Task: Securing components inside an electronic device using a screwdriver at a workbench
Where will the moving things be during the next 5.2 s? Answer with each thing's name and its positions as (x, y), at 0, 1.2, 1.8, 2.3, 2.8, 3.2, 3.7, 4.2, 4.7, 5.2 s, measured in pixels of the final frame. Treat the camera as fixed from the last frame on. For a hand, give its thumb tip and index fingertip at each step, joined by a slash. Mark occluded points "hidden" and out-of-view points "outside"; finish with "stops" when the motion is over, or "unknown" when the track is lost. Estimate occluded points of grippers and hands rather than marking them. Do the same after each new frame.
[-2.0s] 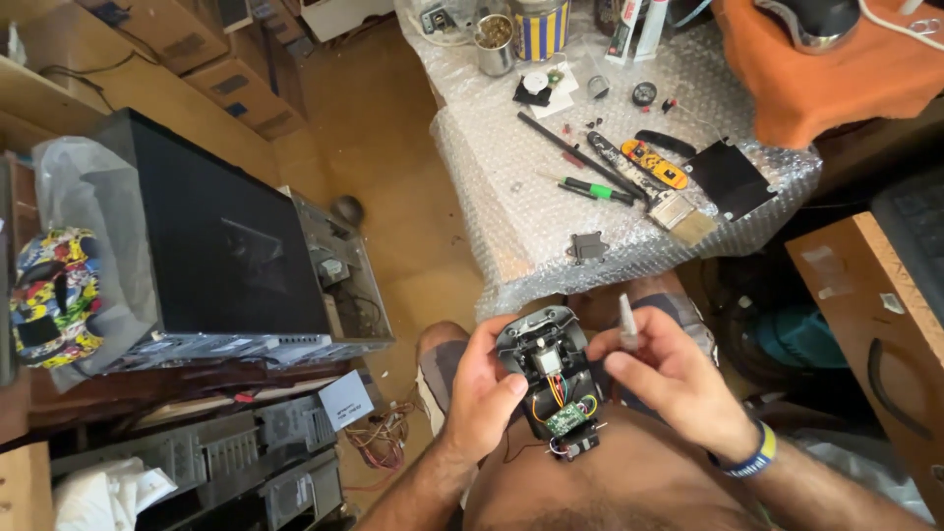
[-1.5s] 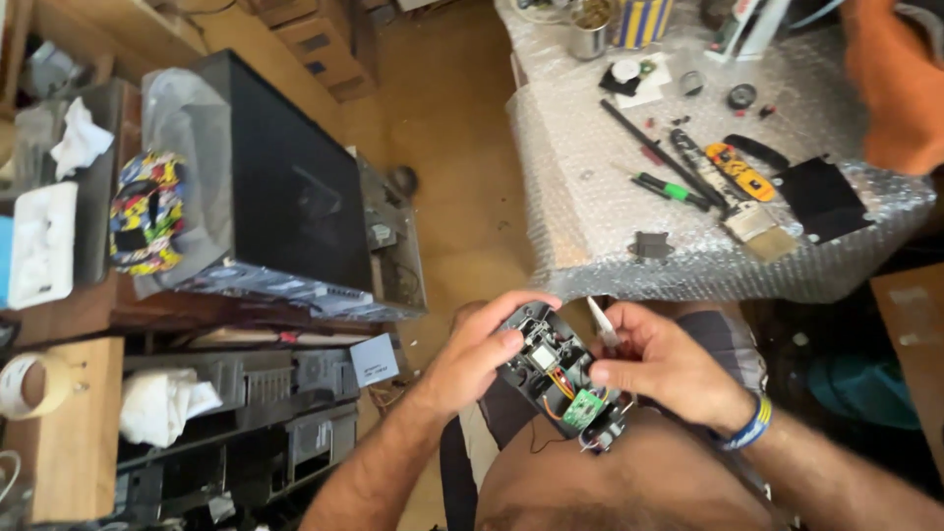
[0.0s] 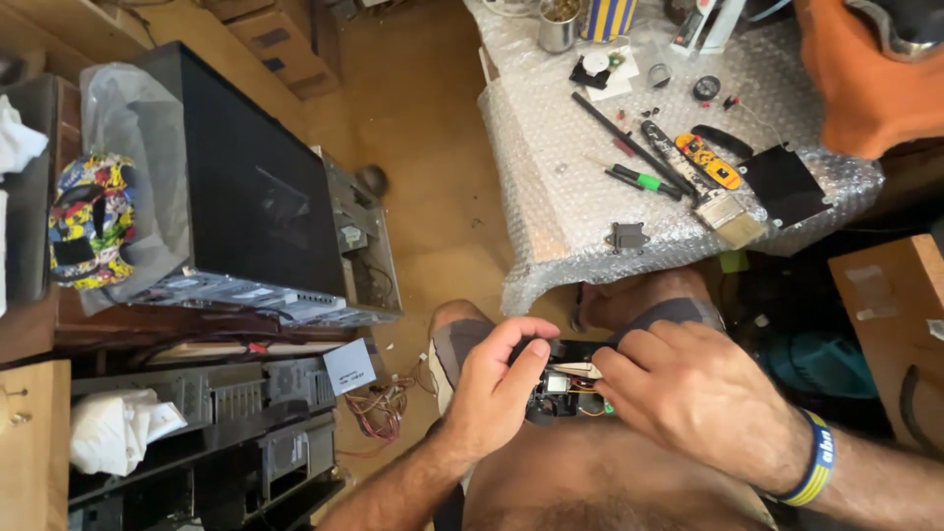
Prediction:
black toy car chassis with circuit board: (561, 386) (573, 388) (571, 388) (568, 389) (566, 396) (564, 399) (556, 404) (557, 402) (568, 385) (581, 364)
red-handled needle-nose pliers: (587, 373) (592, 374) (589, 375) (587, 377) (584, 385) (583, 389) (578, 395) (579, 389) (662, 316) (773, 102)
left hand: (539, 344)/(554, 335) (552, 345)/(569, 341) (550, 349)/(562, 340) (550, 350)/(562, 347) (545, 352)/(559, 355) (545, 354)/(557, 361) (537, 361)/(550, 370) (539, 364)/(548, 363) (533, 371)/(530, 343) (517, 294)/(546, 301)
right hand: (598, 385)/(620, 380) (595, 389)/(626, 390) (592, 392)/(625, 390) (587, 392)/(620, 392) (585, 399)/(616, 394) (583, 403)/(612, 393) (578, 408)/(605, 398) (571, 401)/(602, 391) (671, 331)/(683, 313) (773, 114)/(784, 107)

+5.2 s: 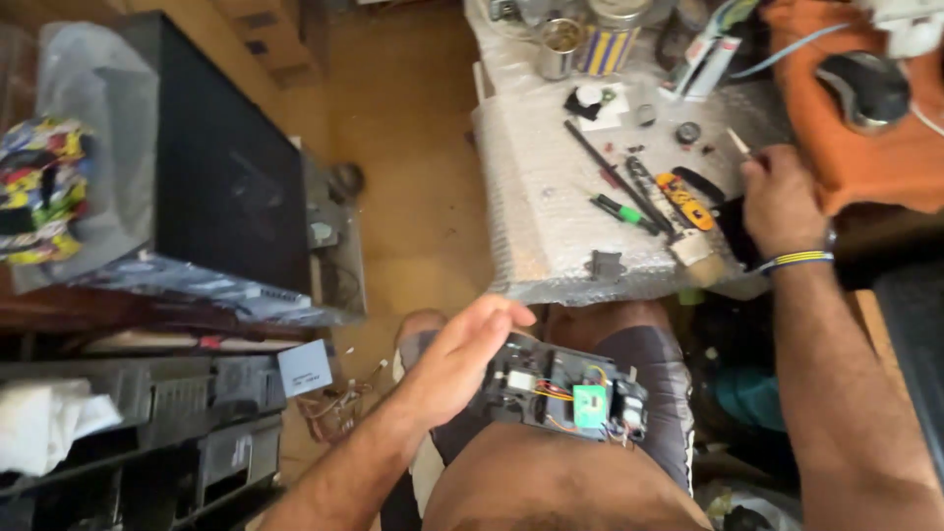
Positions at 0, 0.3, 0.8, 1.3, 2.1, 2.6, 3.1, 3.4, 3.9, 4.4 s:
black toy car chassis with circuit board: (562, 391) (562, 428) (602, 440) (622, 435) (631, 412) (640, 415) (650, 422) (639, 388) (689, 356) (719, 396)
red-handled needle-nose pliers: (749, 156) (760, 176) stops
left hand: (505, 315)/(531, 325) (557, 322)/(577, 330) (649, 318)/(628, 317) (644, 335)/(631, 342) (607, 396)/(589, 362) (618, 396)/(600, 364) (646, 420)/(629, 357) (641, 341)/(636, 281) (702, 277)/(719, 225) (742, 316)/(756, 237)
right hand: (748, 168)/(759, 163) (719, 211)/(739, 184) (621, 398)/(608, 348) (646, 405)/(643, 351) (678, 389)/(667, 352) (682, 395)/(676, 353) (696, 406)/(699, 382) (698, 364)/(704, 328) (781, 320)/(773, 270) (795, 359)/(808, 301)

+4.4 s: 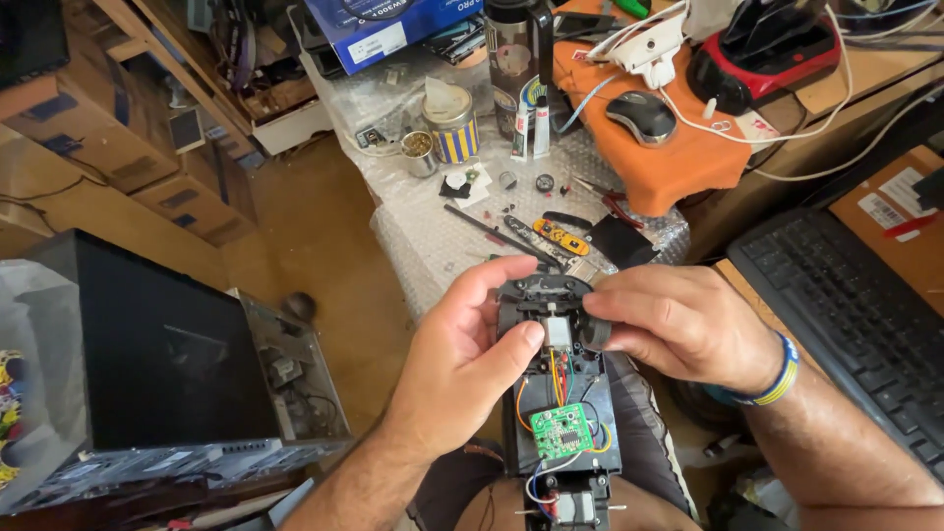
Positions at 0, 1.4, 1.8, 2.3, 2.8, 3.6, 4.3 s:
black toy car chassis with circuit board: (558, 398) (545, 469) (546, 468) (539, 474) (549, 481) (554, 463) (549, 456)
left hand: (538, 330)/(536, 267) (529, 435)/(518, 378) (531, 439)/(516, 378) (521, 446)/(507, 384) (544, 473)/(526, 405) (565, 468)/(565, 425) (557, 464)/(552, 413)
right hand: (609, 346)/(593, 299) (570, 434)/(572, 410) (567, 430)/(563, 417) (561, 414)/(560, 418) (569, 439)/(580, 422) (578, 423)/(583, 420) (575, 412)/(581, 410)

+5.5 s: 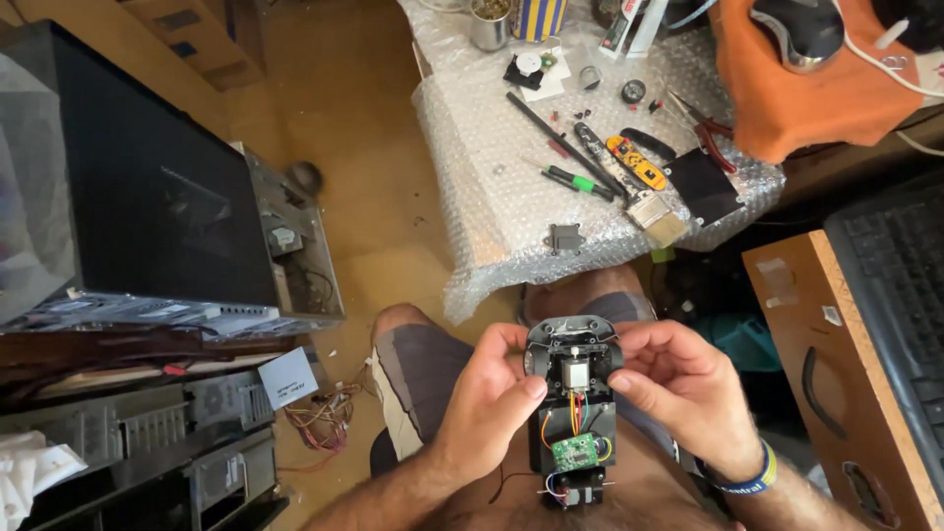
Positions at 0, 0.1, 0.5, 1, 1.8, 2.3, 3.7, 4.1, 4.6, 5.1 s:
left hand: (542, 378)/(541, 349) (542, 379)/(541, 355) (536, 378)/(544, 347) (541, 380)/(548, 357) (544, 395)/(546, 344) (554, 406)/(546, 346) (555, 412)/(542, 343) (560, 418)/(554, 342) (579, 415)/(559, 347) (574, 414)/(557, 347)
right hand: (617, 384)/(618, 349) (618, 384)/(617, 349) (621, 385)/(630, 333) (626, 387)/(624, 352) (622, 394)/(626, 357) (632, 381)/(617, 346) (624, 384)/(616, 356) (641, 384)/(619, 347) (638, 386)/(613, 354) (635, 378)/(614, 348)

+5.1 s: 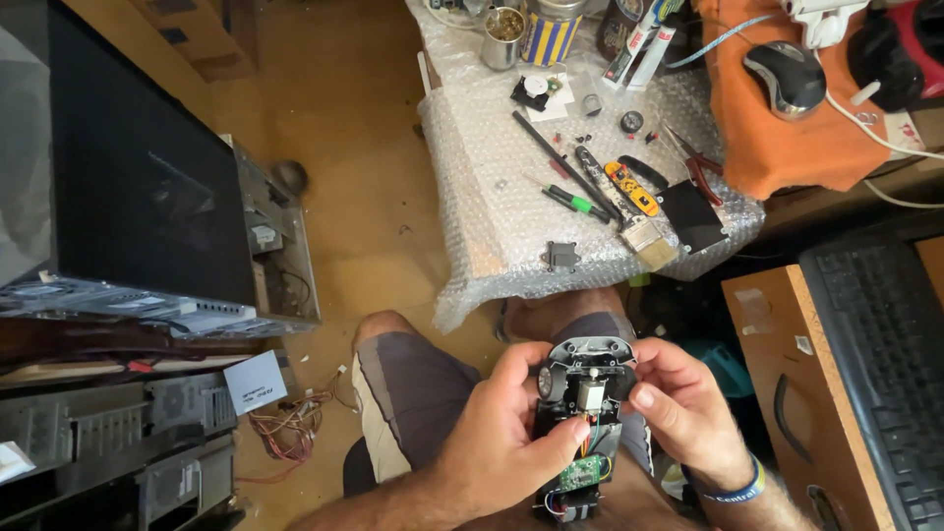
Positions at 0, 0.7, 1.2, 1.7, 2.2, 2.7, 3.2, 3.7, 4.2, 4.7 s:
black toy car chassis with circuit board: (583, 429) (580, 437) (580, 433) (579, 429) (565, 419) (558, 414) (557, 418) (554, 424) (561, 425) (572, 430)
thin black precision screwdriver: (558, 201) (558, 201) (558, 201) (558, 201) (558, 201) (558, 201) (558, 201) (551, 190) (575, 257) (622, 394)
left hand: (583, 425)/(565, 359) (579, 435)/(561, 362) (579, 428)/(561, 360) (580, 423)/(561, 358) (554, 395)/(548, 350) (550, 394)/(542, 360) (550, 397)/(538, 358) (549, 404)/(538, 352) (559, 402)/(547, 326) (574, 410)/(563, 335)
right hand: (638, 393)/(616, 364) (648, 386)/(618, 357) (648, 392)/(628, 358) (643, 384)/(620, 357) (666, 328)/(652, 312) (639, 228)/(640, 218) (554, 206)/(570, 200) (557, 199)/(569, 191) (650, 273)/(635, 266) (628, 400)/(629, 381)

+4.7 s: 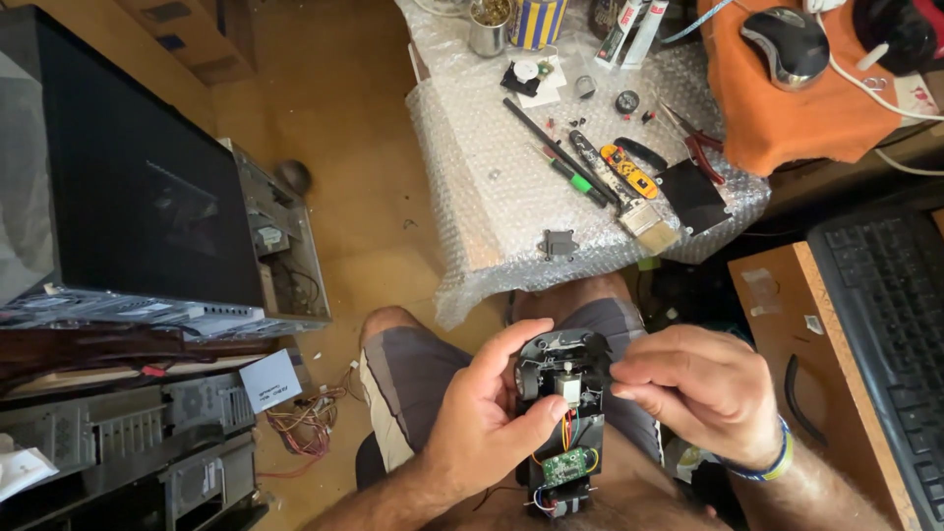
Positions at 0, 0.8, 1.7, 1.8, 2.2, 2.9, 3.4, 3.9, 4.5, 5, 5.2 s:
thin black precision screwdriver: (608, 386) (614, 381) (664, 343) (656, 348) (621, 372) (602, 368) (618, 366) (664, 432) stops
left hand: (563, 403)/(551, 327) (570, 405)/(555, 329) (555, 392)/(554, 337) (555, 390)/(557, 342) (559, 394)/(559, 350) (564, 396)/(561, 349) (568, 397)/(563, 346) (553, 393)/(542, 354) (541, 397)/(566, 327) (538, 411)/(561, 334) (538, 405)/(562, 334)
right hand: (617, 392)/(617, 372) (620, 390)/(615, 364) (669, 362)/(641, 324) (658, 374)/(639, 338) (628, 384)/(628, 357) (612, 390)/(610, 360) (634, 383)/(625, 362) (631, 382)/(635, 377) (630, 388)/(632, 383) stops

